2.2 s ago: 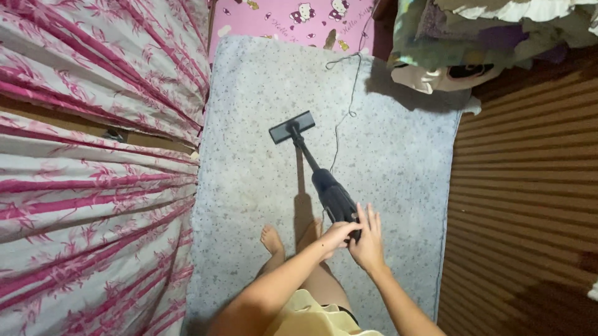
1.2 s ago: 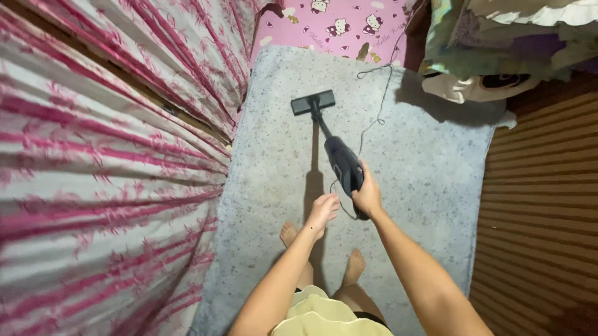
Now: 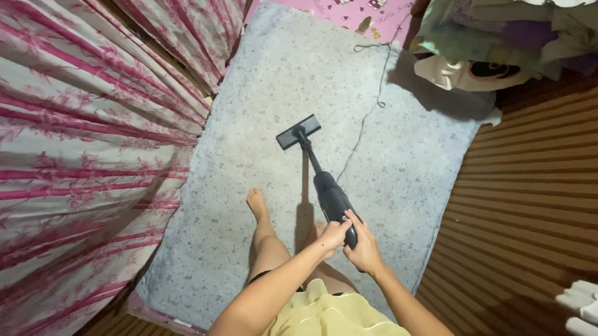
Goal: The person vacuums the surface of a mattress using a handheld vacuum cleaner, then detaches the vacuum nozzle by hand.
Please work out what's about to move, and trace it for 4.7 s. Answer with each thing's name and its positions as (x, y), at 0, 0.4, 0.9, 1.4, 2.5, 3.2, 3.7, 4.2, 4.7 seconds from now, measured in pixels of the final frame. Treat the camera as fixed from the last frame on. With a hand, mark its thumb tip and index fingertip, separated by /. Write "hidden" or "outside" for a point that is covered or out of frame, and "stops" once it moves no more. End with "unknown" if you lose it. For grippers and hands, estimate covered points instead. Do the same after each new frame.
black corded stick vacuum cleaner: (327, 186) (314, 166) (275, 109) (265, 88) (336, 191) (320, 115) (300, 47) (292, 110) (287, 215)
left hand: (350, 220)/(354, 228) (338, 204)/(339, 214) (290, 140)/(294, 149) (281, 117)/(290, 128) (350, 224)/(350, 233) (328, 139)/(326, 154) (259, 94)/(270, 105) (268, 155)/(272, 158) (292, 253)/(290, 263)
right hand: (349, 245)/(348, 211) (332, 223)/(333, 191) (284, 153)/(282, 125) (272, 137)/(269, 104) (343, 252)/(351, 226) (314, 157)/(328, 137) (297, 93)/(300, 63) (284, 166)/(290, 137) (277, 277)/(302, 251)

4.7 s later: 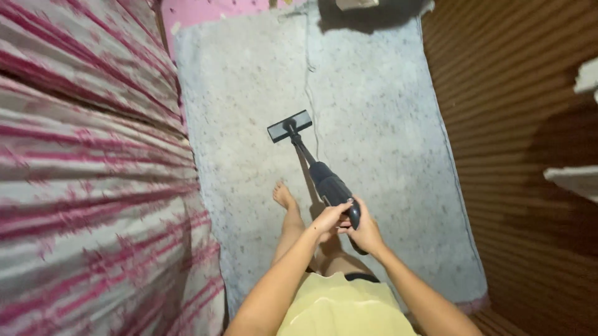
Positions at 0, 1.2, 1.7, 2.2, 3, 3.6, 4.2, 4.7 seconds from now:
black corded stick vacuum cleaner: (323, 175) (310, 163) (271, 110) (267, 107) (353, 221) (337, 188) (273, 144) (255, 127)
left hand: (348, 204)/(351, 213) (336, 197)/(337, 203) (288, 144)/(293, 150) (274, 141)/(286, 147) (382, 242)/(395, 254) (379, 212)/(388, 218) (301, 167)/(313, 168) (286, 147)/(295, 152)
right hand: (350, 228)/(356, 195) (329, 209)/(330, 185) (280, 150)/(278, 128) (272, 141)/(274, 121) (397, 275)/(394, 242) (384, 226)/(375, 203) (306, 178)/(295, 154) (287, 160)/(278, 136)

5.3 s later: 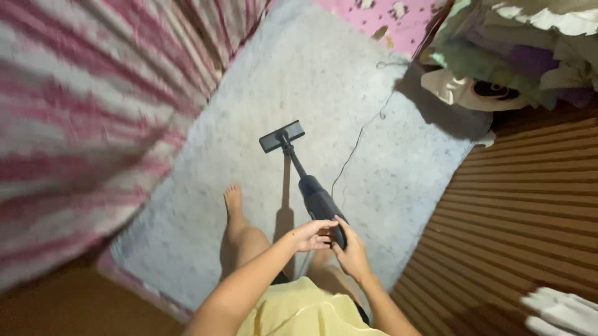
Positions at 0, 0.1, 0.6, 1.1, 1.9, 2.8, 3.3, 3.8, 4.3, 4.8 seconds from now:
black corded stick vacuum cleaner: (313, 189) (327, 207) (347, 234) (348, 240) (349, 218) (306, 201) (264, 165) (300, 185) (368, 217) (375, 202)
left hand: (336, 222)/(337, 228) (353, 241)/(355, 246) (382, 275)/(384, 281) (392, 295)/(393, 298) (388, 244)/(387, 239) (357, 235)/(340, 223) (310, 190)/(303, 183) (340, 207)/(342, 212) (428, 240)/(421, 237) (444, 220)/(429, 213)
right hand: (335, 244)/(338, 217) (357, 263)/(355, 234) (383, 292)/(379, 262) (392, 309)/(387, 283) (381, 253)/(377, 234) (334, 238)/(329, 221) (292, 193)/(286, 176) (340, 226)/(343, 213) (422, 253)/(418, 241) (427, 224)/(426, 215)

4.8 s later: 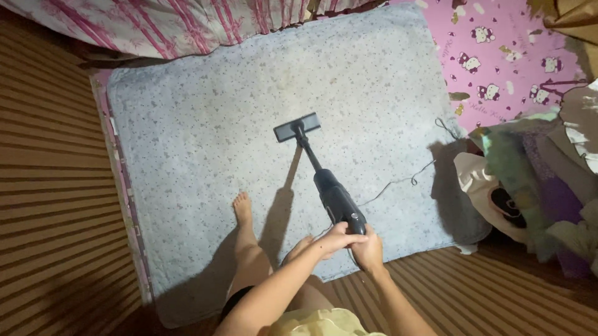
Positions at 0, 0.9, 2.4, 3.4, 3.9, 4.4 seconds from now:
black corded stick vacuum cleaner: (328, 184) (285, 72) (397, 194) (383, 95) (374, 38) (389, 96)
left hand: (367, 239)/(361, 232) (317, 108)/(319, 111) (428, 250)/(407, 253) (393, 139)/(386, 145) (379, 80)/(376, 85) (399, 148)/(394, 155)
right hand: (351, 235)/(357, 229) (305, 114)/(316, 110) (409, 254)/(437, 229) (383, 141)/(400, 118) (369, 84)/(383, 56) (392, 152)/(407, 123)

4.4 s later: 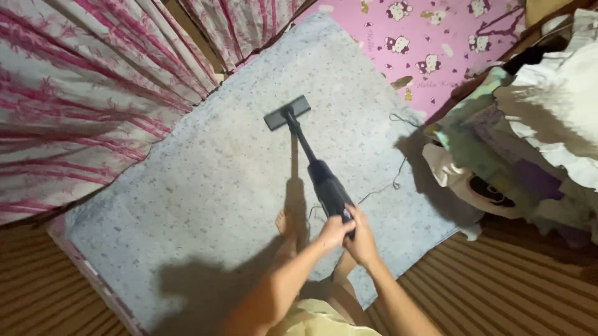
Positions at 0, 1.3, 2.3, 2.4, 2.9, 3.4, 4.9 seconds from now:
black corded stick vacuum cleaner: (321, 175) (336, 123) (368, 243) (367, 250) (343, 243) (266, 206) (264, 261)
left hand: (355, 221)/(353, 226) (357, 168)/(352, 176) (416, 269)/(414, 272) (421, 273)/(422, 273) (409, 264)/(406, 267) (319, 213)/(322, 213) (320, 255)/(323, 256)
right hand: (347, 240)/(348, 207) (343, 173)/(359, 147) (424, 298)/(413, 263) (428, 303)/(411, 268) (407, 292)/(391, 260) (312, 241)/(296, 213) (325, 278)/(303, 258)

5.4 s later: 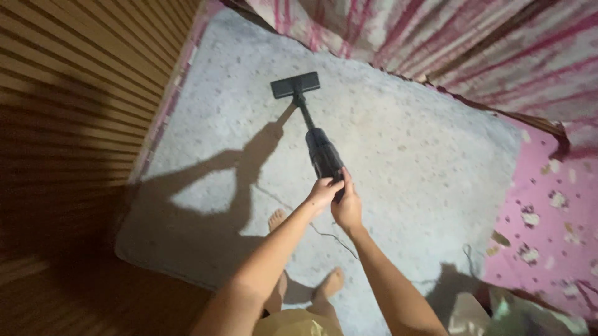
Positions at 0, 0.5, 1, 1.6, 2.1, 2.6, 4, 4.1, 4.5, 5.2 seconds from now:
black corded stick vacuum cleaner: (319, 143) (296, 99) (329, 190) (352, 246) (326, 194) (291, 122) (398, 276) (399, 274) (395, 256) (377, 158)
left hand: (343, 182)/(344, 185) (308, 158)/(308, 154) (365, 223)/(356, 236) (387, 294)/(382, 296) (355, 239)/(354, 241) (315, 159)/(314, 165) (423, 320)/(424, 320) (425, 319)/(424, 319) (416, 308)/(410, 303) (382, 201)/(380, 200)
right hand: (336, 195)/(346, 166) (312, 152)/(322, 116) (357, 255)/(371, 222) (389, 321)/(393, 290) (356, 260)/(359, 229) (312, 174)/(316, 145) outside/(443, 329) outside/(449, 329) (422, 334)/(441, 310) (388, 216)/(407, 193)

